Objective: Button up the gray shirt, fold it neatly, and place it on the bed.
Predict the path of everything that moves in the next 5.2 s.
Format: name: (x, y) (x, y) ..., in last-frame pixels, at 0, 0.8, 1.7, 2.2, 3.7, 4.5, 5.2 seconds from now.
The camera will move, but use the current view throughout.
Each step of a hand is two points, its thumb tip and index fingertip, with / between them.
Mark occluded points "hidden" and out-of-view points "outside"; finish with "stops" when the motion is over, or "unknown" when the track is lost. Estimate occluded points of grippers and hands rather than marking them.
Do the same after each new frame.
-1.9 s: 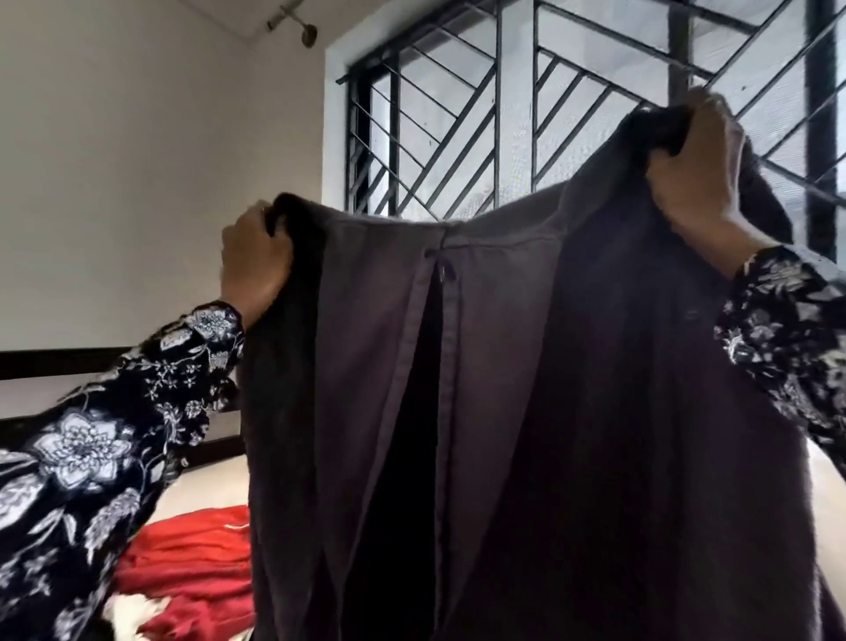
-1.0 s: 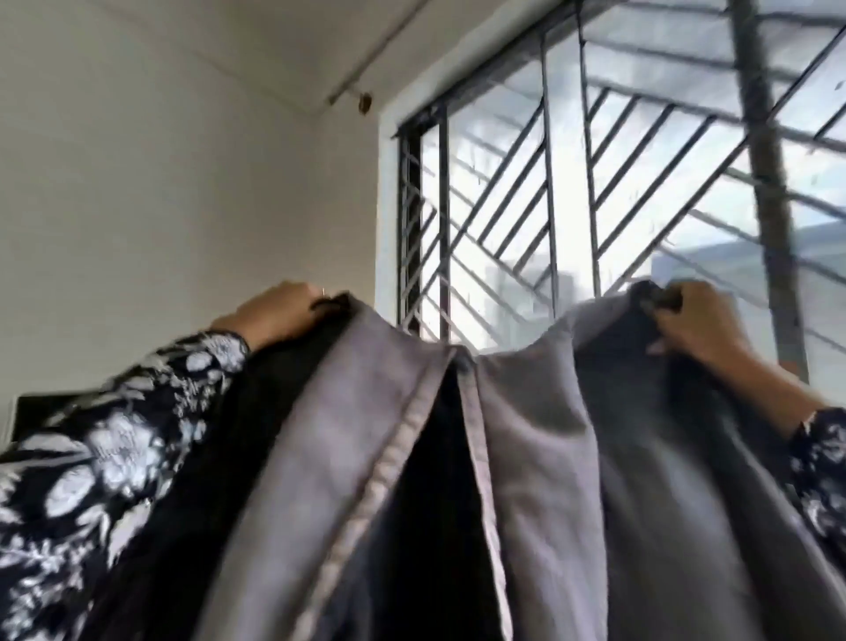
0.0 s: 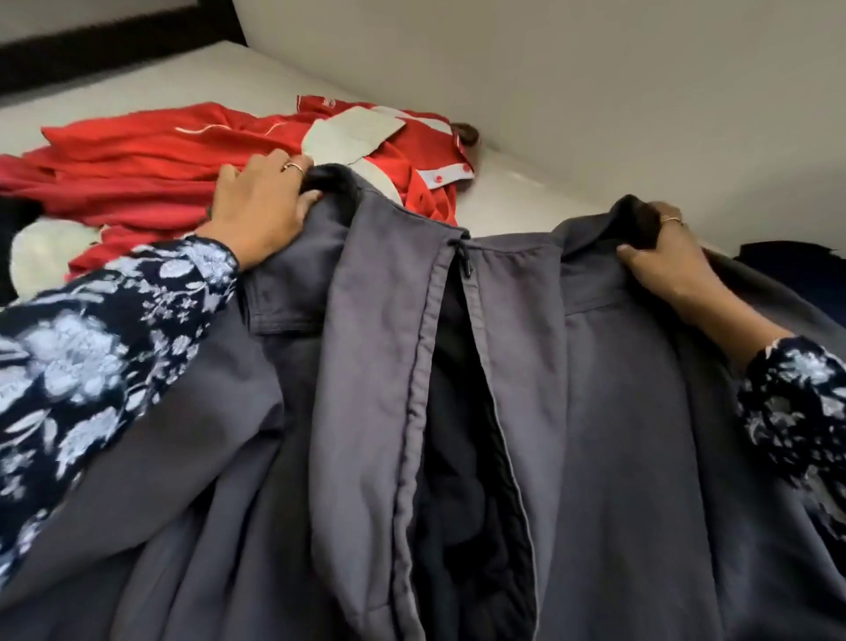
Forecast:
gray hooded button-up shirt: (476, 456) outside outside outside outside outside outside
left hand: (313, 196)/(301, 165) outside outside outside outside outside outside
right hand: (618, 252)/(645, 212) (446, 477)/(405, 425) unknown

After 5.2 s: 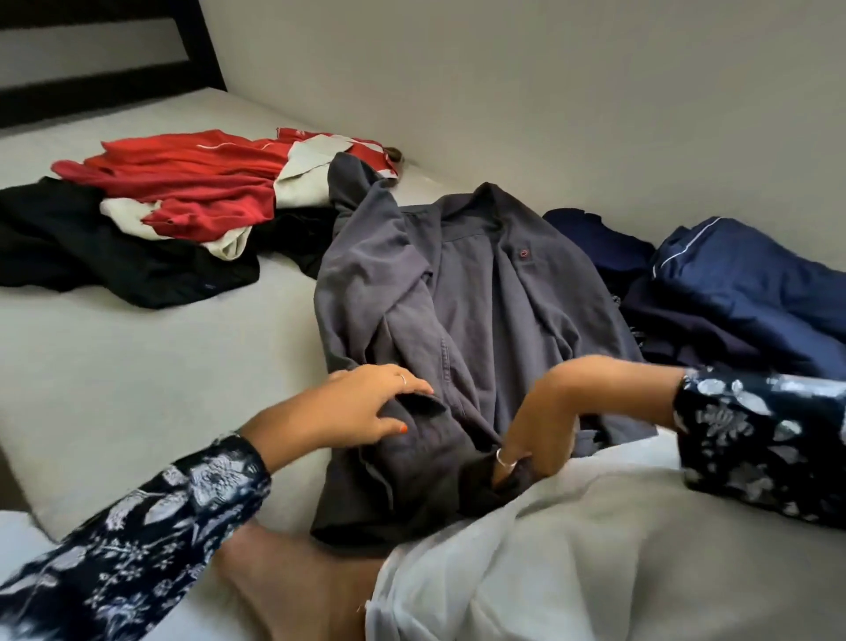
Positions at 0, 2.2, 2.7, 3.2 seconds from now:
gray hooded button-up shirt: (456, 350) (449, 348) (400, 292) (398, 316)
left hand: (407, 425)/(435, 386) (409, 144)/(412, 126) outside outside

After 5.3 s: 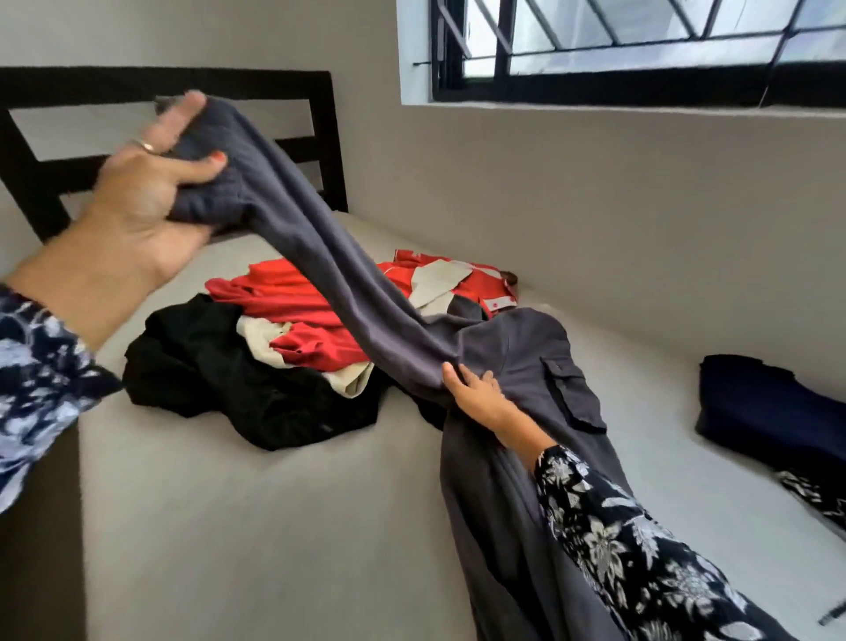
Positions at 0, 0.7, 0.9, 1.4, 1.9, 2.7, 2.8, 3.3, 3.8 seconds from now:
gray hooded button-up shirt: (509, 456) (602, 501) (593, 540) (591, 601) (595, 595) (652, 556) (588, 514) (562, 485) (561, 473)
left hand: (235, 137)/(217, 75) (732, 635)/outside outside outside outside (522, 498)/(573, 547) (491, 430)/(537, 463) (496, 423)/(493, 420) (585, 483)/(599, 461)
right hand: (441, 364)/(459, 364) (630, 526)/(590, 565) (703, 472)/(620, 523) outside outside (764, 551)/(752, 570) (658, 453)/(622, 483) (659, 442)/(642, 433) (601, 594)/(560, 538)

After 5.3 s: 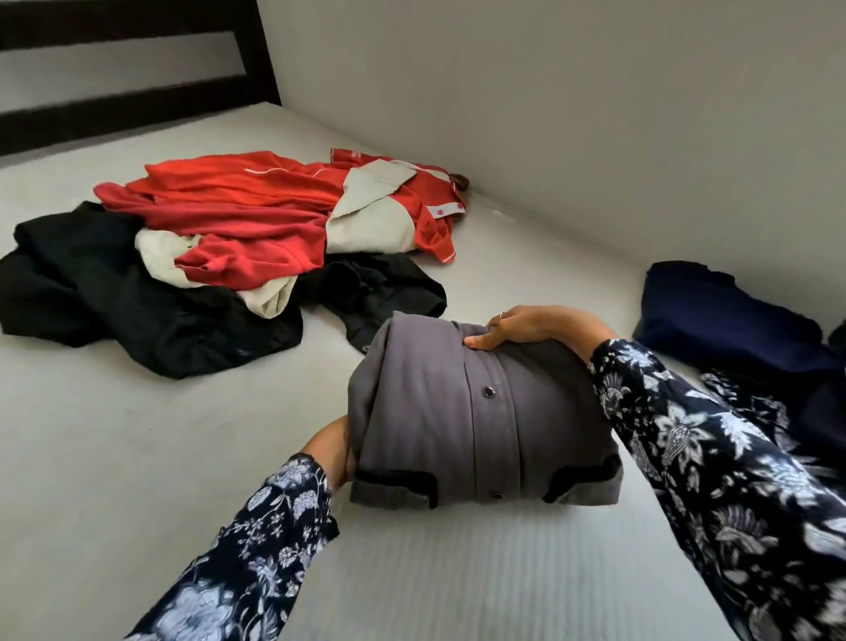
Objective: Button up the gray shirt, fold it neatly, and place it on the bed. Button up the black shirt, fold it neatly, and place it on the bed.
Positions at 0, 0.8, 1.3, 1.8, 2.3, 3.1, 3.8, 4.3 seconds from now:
gray hooded button-up shirt: (478, 412) (462, 414) (506, 340) (513, 437) (496, 441) (617, 265) (620, 254) (630, 249)
left hand: (379, 423)/(396, 425) (441, 526)/(460, 504) (490, 311)/(495, 274) (564, 478)/(553, 426) (416, 404)/(420, 431) (587, 217)/(565, 220) (499, 285)/(475, 261) (307, 316)/(280, 265)
right hand: (460, 343)/(480, 347) (474, 337)/(467, 329) (619, 273)/(533, 276) (643, 380)/(596, 422) (556, 406)/(561, 423) (660, 248)/(657, 278) (671, 314)/(685, 306) (472, 285)/(492, 260)

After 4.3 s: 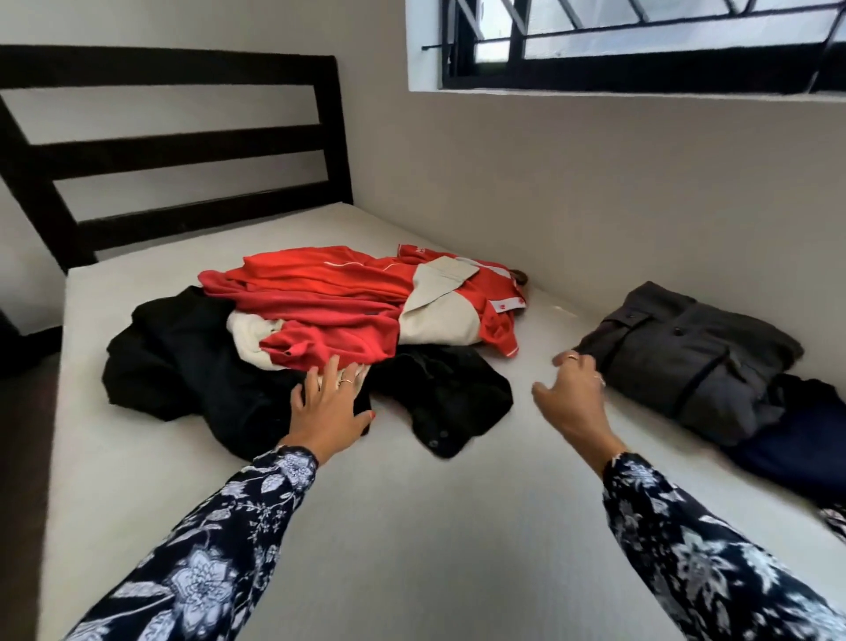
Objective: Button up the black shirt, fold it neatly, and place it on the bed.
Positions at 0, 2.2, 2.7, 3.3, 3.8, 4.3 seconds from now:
black button-up shirt: (238, 390) hidden hidden outside outside outside

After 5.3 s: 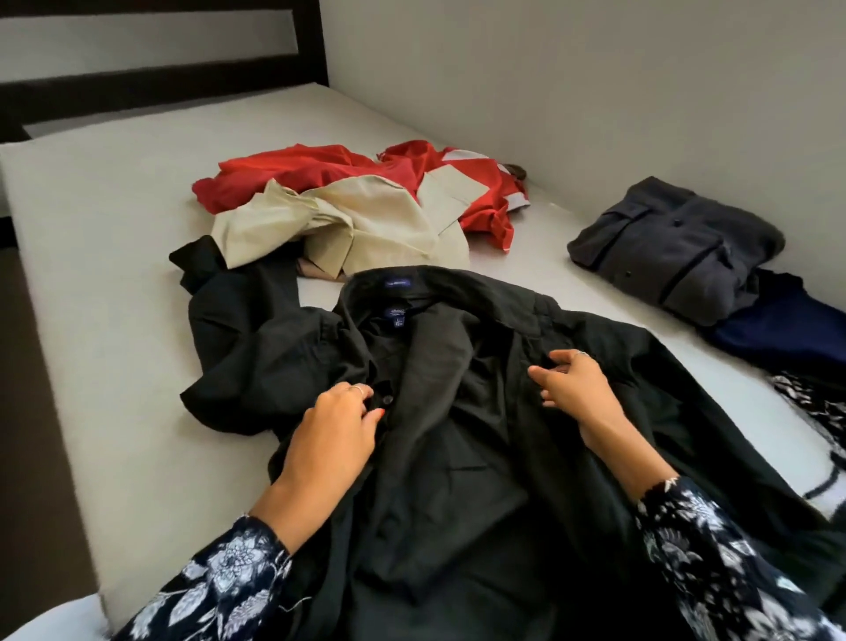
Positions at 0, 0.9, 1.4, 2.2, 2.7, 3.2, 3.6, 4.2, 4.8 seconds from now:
black button-up shirt: (463, 463) (483, 435) (474, 446) (443, 442) (435, 446) (431, 442) (432, 447) stops
left hand: (379, 399)/(372, 375) (468, 392)/(454, 367) (441, 393)/(437, 385) (432, 410)/(434, 393) (423, 413)/(430, 407) (422, 404)/(427, 394) (419, 413)/(430, 400) (442, 408)/(438, 409) (427, 376)/(436, 390)
right hand: (529, 368)/(545, 355) (511, 416)/(513, 416) (504, 406)/(526, 416) (431, 414)/(444, 414) (432, 413)/(439, 409) (437, 411)/(424, 413) (432, 421)/(434, 413) (436, 418)/(436, 412) (443, 388)/(440, 387)

